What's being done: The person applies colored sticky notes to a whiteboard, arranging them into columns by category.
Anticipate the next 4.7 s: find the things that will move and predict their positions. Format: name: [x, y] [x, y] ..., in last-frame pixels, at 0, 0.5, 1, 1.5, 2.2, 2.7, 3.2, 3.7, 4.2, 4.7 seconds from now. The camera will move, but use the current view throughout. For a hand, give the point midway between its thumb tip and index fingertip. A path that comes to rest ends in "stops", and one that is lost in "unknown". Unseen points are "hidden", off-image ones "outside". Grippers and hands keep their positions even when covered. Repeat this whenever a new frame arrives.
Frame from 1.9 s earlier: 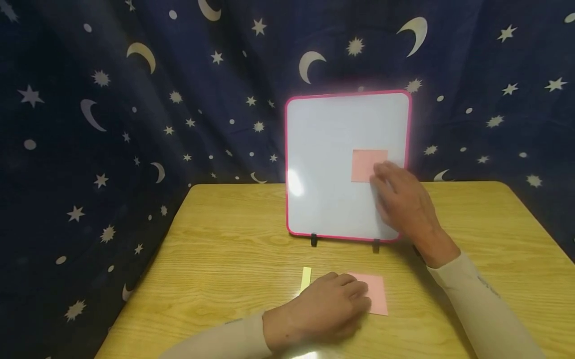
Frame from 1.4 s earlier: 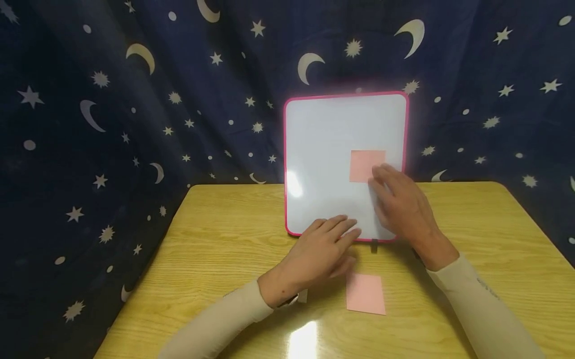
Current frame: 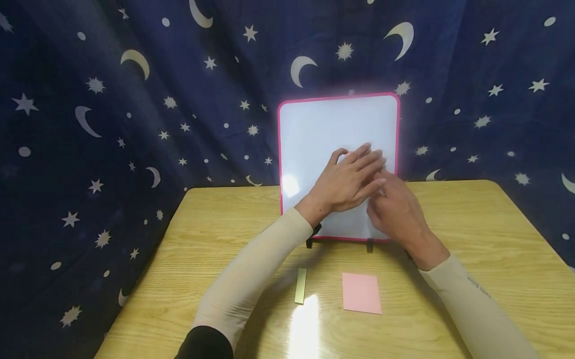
left hand: [387, 171] [378, 172] [366, 175] [356, 174] unknown
right hand: [373, 191] [373, 188] [371, 189] [371, 190] [370, 190] [371, 190] [371, 190] [374, 198] [379, 210] [375, 221]

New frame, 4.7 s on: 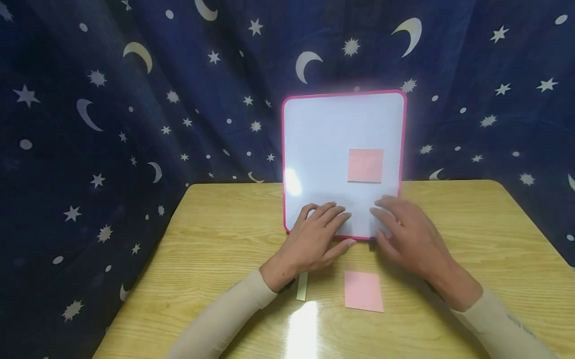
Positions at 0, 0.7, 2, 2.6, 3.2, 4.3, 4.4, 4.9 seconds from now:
left hand: [353, 229] [359, 248] [361, 275] [359, 292] [360, 298] [354, 303] stops
right hand: [379, 220] [378, 233] [371, 268] [366, 288] [365, 297] stops

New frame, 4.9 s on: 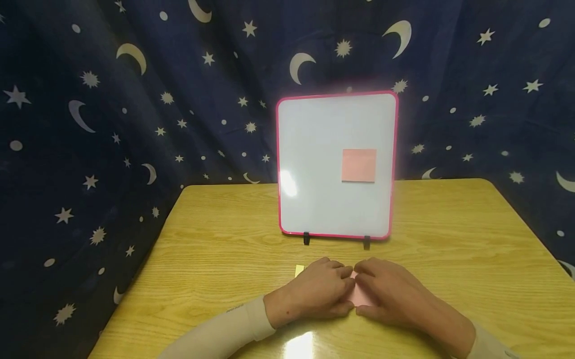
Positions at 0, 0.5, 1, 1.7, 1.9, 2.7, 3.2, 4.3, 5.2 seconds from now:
pink square sticky note: [358, 293] [358, 293] [358, 292] [359, 288] [358, 286] [357, 284] [357, 283] [358, 280] [356, 277]
left hand: [349, 301] [350, 304] [350, 302] [351, 298] [350, 297] [350, 297] [358, 287] [357, 295] [363, 319]

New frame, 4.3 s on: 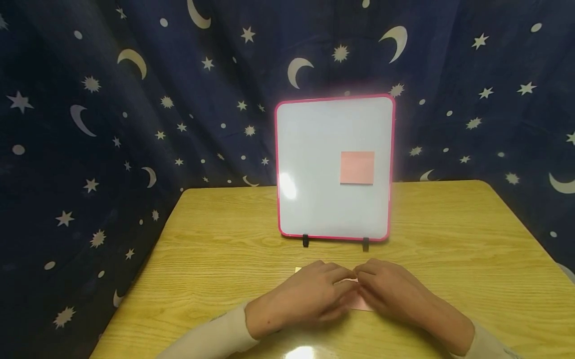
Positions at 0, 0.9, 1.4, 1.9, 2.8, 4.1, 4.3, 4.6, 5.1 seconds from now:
left hand: [356, 297] [361, 321] [359, 328] [352, 325] stops

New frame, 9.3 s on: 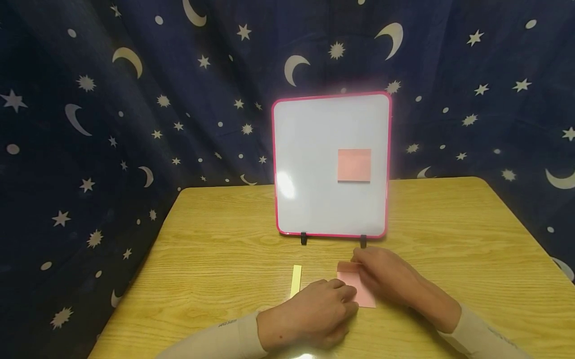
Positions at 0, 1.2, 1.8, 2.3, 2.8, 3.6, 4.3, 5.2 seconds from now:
pink square sticky note: [354, 267] [354, 264] [353, 259] [354, 252] [354, 242] [355, 227] [354, 218] [352, 210]
right hand: [363, 270] [364, 266] [360, 264] [362, 253] [367, 244] [366, 230] [366, 221] [364, 212]

